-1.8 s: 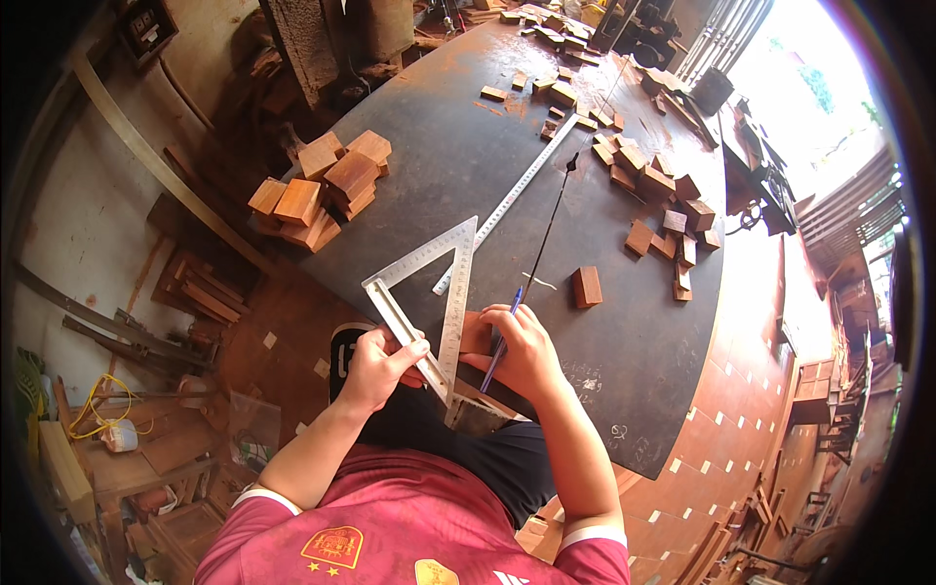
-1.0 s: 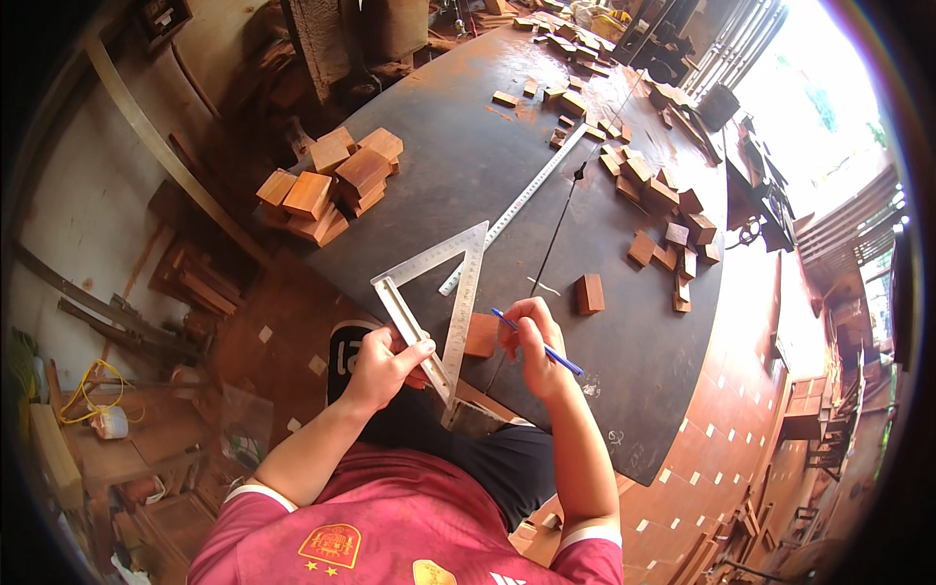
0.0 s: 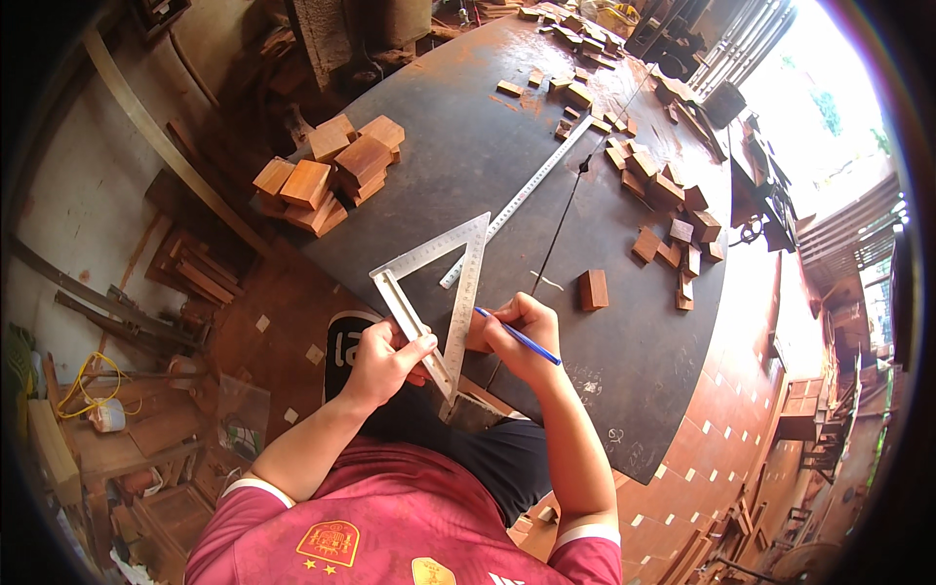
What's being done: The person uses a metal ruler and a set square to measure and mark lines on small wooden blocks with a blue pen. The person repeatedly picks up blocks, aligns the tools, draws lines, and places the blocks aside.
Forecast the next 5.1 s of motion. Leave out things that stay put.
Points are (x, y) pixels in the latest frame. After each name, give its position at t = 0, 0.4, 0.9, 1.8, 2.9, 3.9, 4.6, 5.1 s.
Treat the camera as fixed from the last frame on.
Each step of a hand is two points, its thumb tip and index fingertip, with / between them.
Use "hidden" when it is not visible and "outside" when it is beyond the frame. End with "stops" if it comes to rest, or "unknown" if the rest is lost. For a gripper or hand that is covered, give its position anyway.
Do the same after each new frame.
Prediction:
metal triangular set square: (437, 295) (438, 296) (438, 296) (437, 295) (452, 299) (449, 302) (444, 300) (381, 264)
blue pen: (518, 336) (515, 337) (518, 336) (515, 366) (529, 339) (527, 339) (558, 345) (566, 323)
left hand: (431, 335)/(429, 336) (432, 337)/(430, 335) (432, 337)/(430, 334) (431, 338)/(428, 336) (446, 342)/(446, 338) (445, 345)/(442, 341) (436, 346)/(435, 341) (363, 304)/(361, 288)
right hand: (487, 320)/(500, 327) (484, 318)/(500, 327) (489, 320)/(499, 326) (486, 358)/(501, 362) (503, 321)/(510, 328) (500, 319)/(511, 328) (519, 338)/(532, 345) (549, 285)/(546, 298)

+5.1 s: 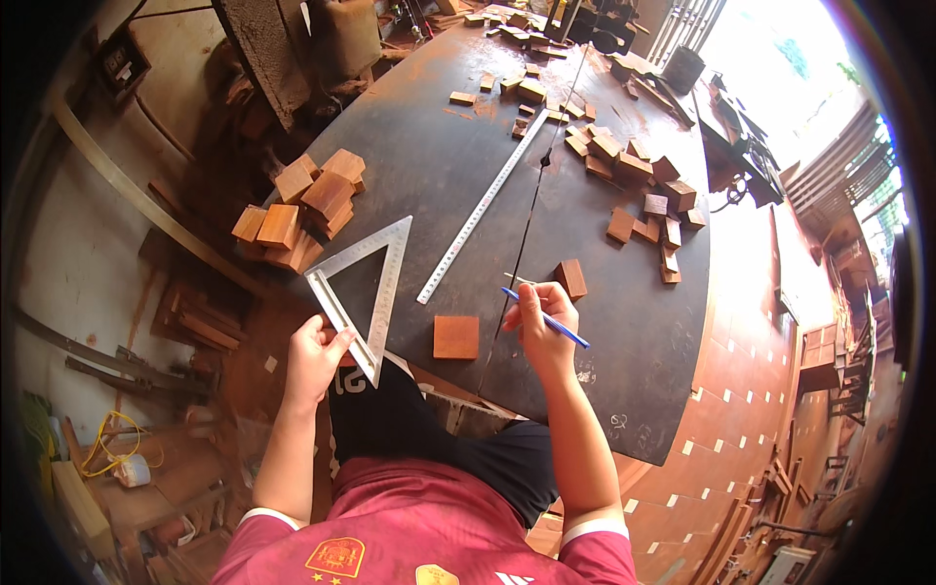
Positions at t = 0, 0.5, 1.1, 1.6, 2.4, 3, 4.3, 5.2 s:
metal triangular set square: (363, 290) (363, 268) (359, 274) stops
blue pen: (546, 317) (545, 319) (519, 313) (511, 332) (519, 329) (485, 330) (479, 336) (473, 340)
long metal ruler: (484, 202) (484, 202) (484, 202) (484, 202) (484, 202) (484, 202) (432, 199) (445, 213)
left hand: (350, 330)/(348, 315) (405, 364)/(387, 301) (434, 364)/(433, 313) (415, 326)/(457, 342) (445, 348)/(453, 351) (415, 282)/(403, 284) (400, 336)/(398, 336) (418, 347)/(417, 348)
right hand: (522, 283)/(522, 297) (516, 285)/(514, 294) (491, 289)/(496, 293) (476, 349)/(476, 309) (486, 330)/(488, 308) (454, 347)/(472, 306) (464, 354)/(464, 311) (464, 360)/(455, 315)

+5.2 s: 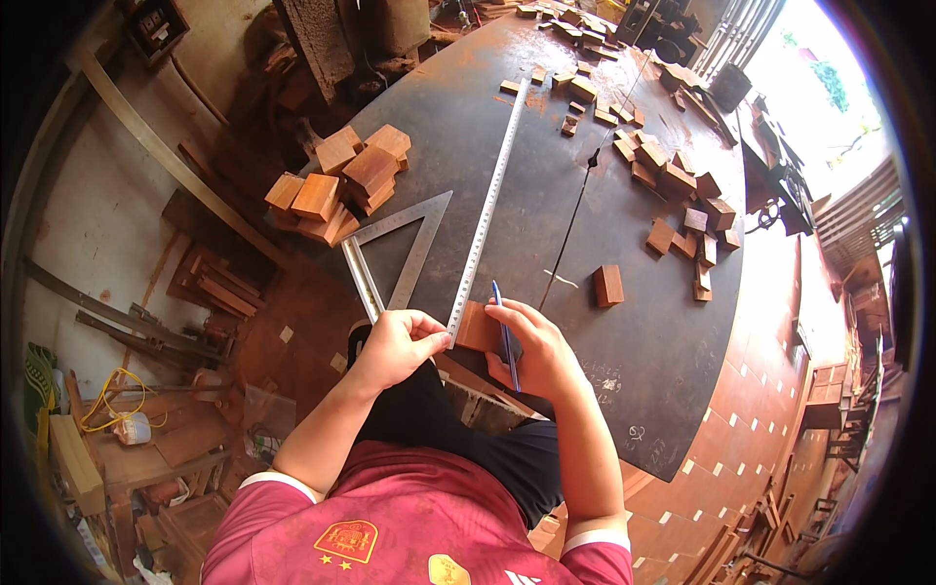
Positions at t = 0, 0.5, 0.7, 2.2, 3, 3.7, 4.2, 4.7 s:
blue pen: (506, 335) (507, 337) (507, 337) (517, 355) (515, 353) (520, 340) (516, 340) (532, 331)

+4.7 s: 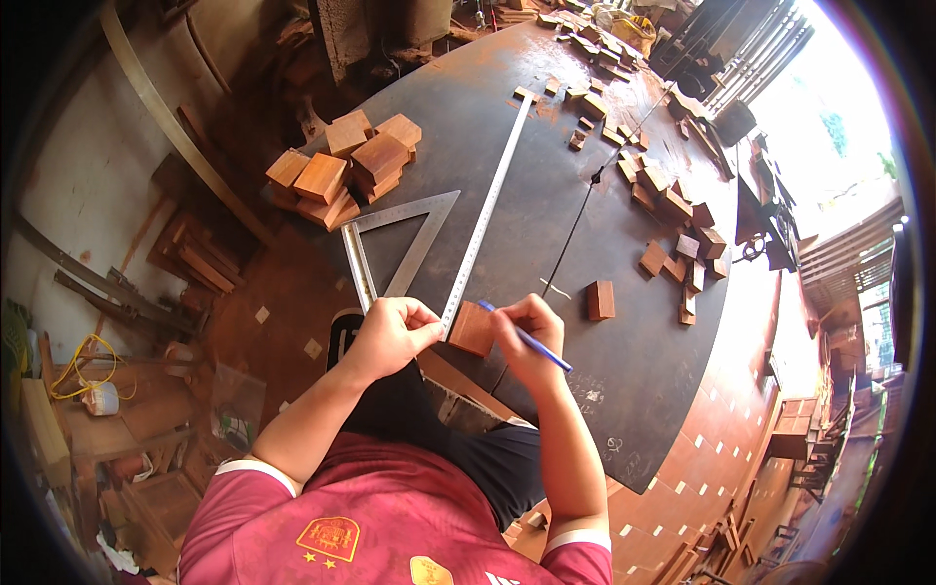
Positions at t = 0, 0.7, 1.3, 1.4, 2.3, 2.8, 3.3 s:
metal triangular set square: (395, 249) (395, 249) (385, 268) (385, 280) (444, 313) stops
blue pen: (525, 336) (496, 343) (512, 332) (511, 333) (528, 341) (521, 340) (520, 337)
long metal ruler: (488, 208) (513, 184) stops
square wooden block: (474, 329) (469, 343) (487, 326) (485, 326) (492, 327) (484, 326) (484, 326)
left hand: (444, 324)/(439, 326) (353, 267)/(329, 268) (351, 290)/(354, 298) (347, 301)/(351, 306) (425, 344)/(428, 346) stops
right hand: (493, 313)/(501, 320) (467, 372)/(480, 312) (478, 350)/(503, 299) (479, 351)/(501, 300) (502, 325)/(513, 298) (498, 320)/(505, 322) (496, 317)/(508, 325)

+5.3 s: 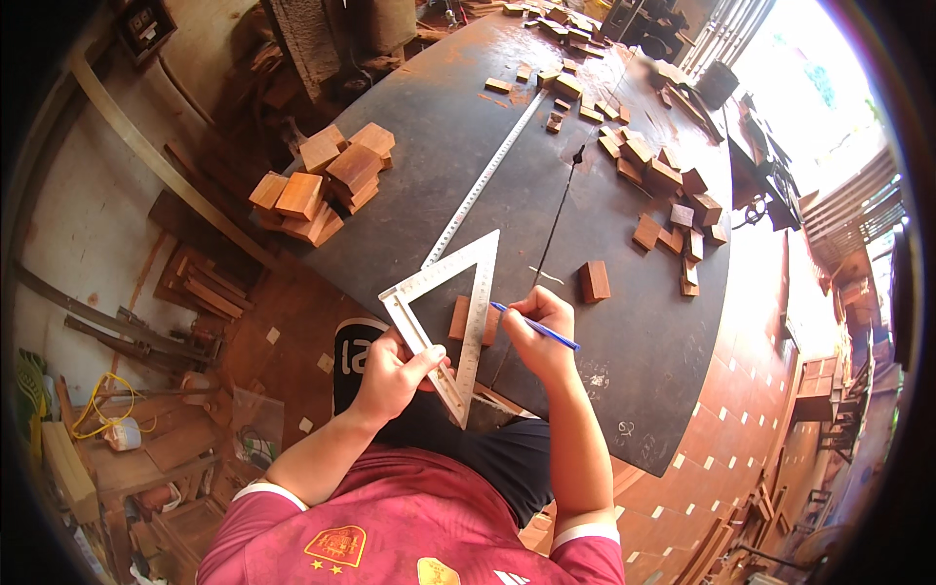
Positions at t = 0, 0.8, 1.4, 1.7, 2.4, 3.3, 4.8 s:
metal triangular set square: (446, 314) (447, 310) (445, 309) (395, 282) (377, 269) stops
blue pen: (535, 326) (532, 320) (531, 342) (557, 321) (561, 316) (564, 315) (576, 311)
square wooden block: (474, 319) (474, 319) (474, 319) (474, 319) (474, 319) (433, 279) (414, 159)
left hand: (437, 349)/(432, 341) (437, 343)/(436, 342) (434, 344)/(428, 333) (381, 316)/(378, 307) (352, 279)/(334, 283) (421, 309)/(403, 259) (411, 193)/(404, 152)
right hand: (507, 311)/(515, 318) (506, 306)/(513, 313) (502, 348)/(514, 352) (525, 311)/(535, 315) (532, 302)/(538, 306) (536, 300)/(542, 304) (552, 283)/(552, 294)

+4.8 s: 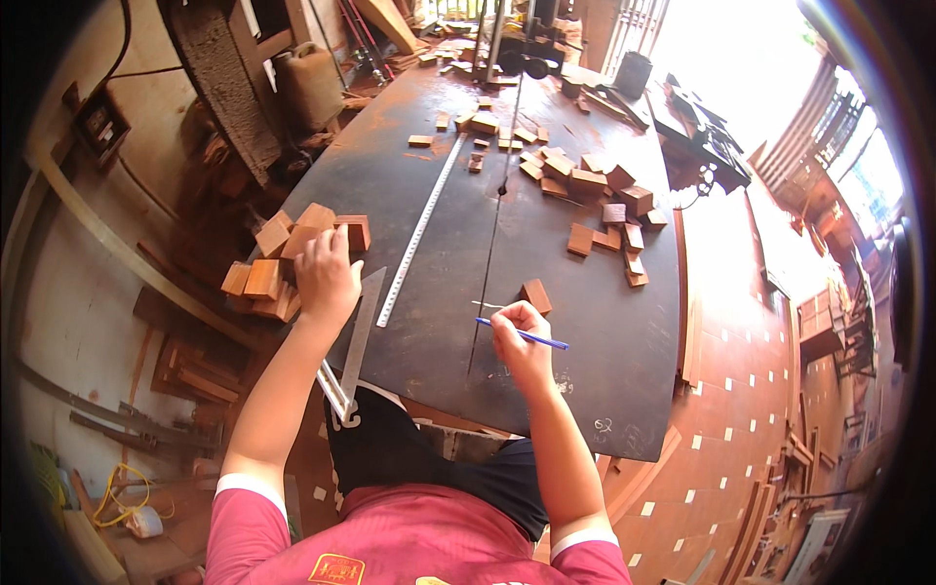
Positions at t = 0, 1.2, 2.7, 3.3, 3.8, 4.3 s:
blue pen: (522, 333) (622, 195) (510, 338) (503, 335) (464, 346) (472, 339)
brown wooden block: (586, 183) (589, 181) (477, 331) (474, 333) (437, 348) (440, 345)
left hand: (356, 264)/(341, 229) (356, 442)/(325, 422) (330, 413)/(320, 396) (307, 367)/(323, 367) (317, 365)/(326, 366) (340, 333)/(329, 333)
right hand: (493, 314)/(497, 324) (598, 186)/(623, 180) (480, 359)/(496, 313) (468, 362)/(492, 307) (438, 379)/(450, 321) (448, 373)/(454, 318)

